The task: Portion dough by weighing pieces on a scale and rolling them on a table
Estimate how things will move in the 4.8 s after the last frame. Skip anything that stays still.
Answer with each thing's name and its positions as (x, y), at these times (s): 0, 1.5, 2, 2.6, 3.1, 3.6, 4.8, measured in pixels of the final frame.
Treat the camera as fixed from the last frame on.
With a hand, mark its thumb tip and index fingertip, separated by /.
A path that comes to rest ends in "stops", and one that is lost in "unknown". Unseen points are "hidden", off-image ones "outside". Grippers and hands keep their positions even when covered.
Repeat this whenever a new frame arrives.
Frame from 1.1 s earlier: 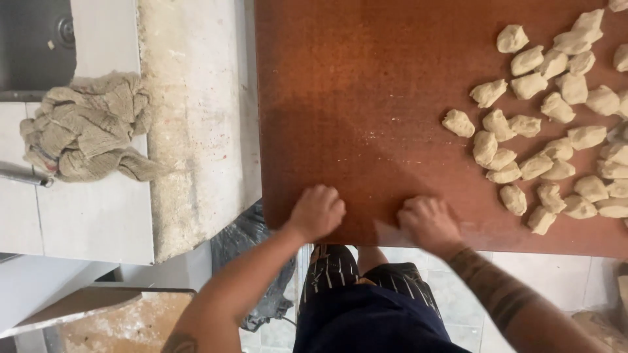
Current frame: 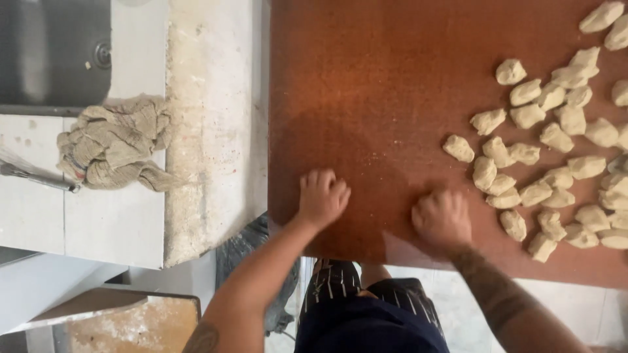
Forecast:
left hand: (350, 194)/(341, 196) (358, 191)/(349, 192) (352, 207)/(345, 205) (356, 207)/(348, 210) (346, 183)/(337, 186) (338, 207)/(329, 212) (352, 193)/(339, 197)
right hand: (407, 211)/(416, 207) (389, 204)/(404, 193) (404, 218)/(414, 209) (394, 220)/(407, 211) (407, 194)/(426, 188) (394, 222)/(405, 209) (392, 194)/(405, 187)

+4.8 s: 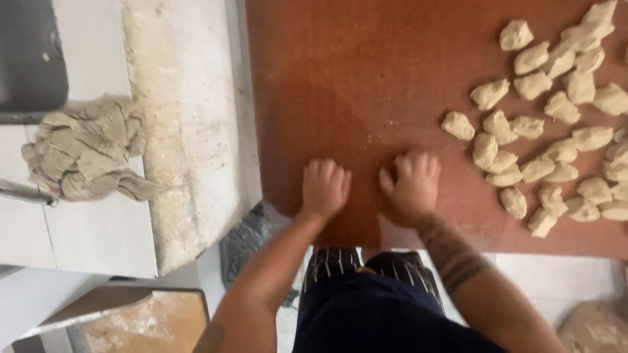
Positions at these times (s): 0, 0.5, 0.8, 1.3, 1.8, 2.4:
left hand: (348, 174)/(335, 178) (336, 182)/(327, 183) (343, 188)/(334, 189) (347, 168)/(335, 172) (338, 186)/(327, 186) (319, 167)/(321, 165)
right hand: (389, 172)/(402, 164) (402, 183)/(415, 174) (400, 193)/(412, 183) (379, 178)/(396, 166) (399, 190)/(413, 182) (418, 173)/(423, 170)

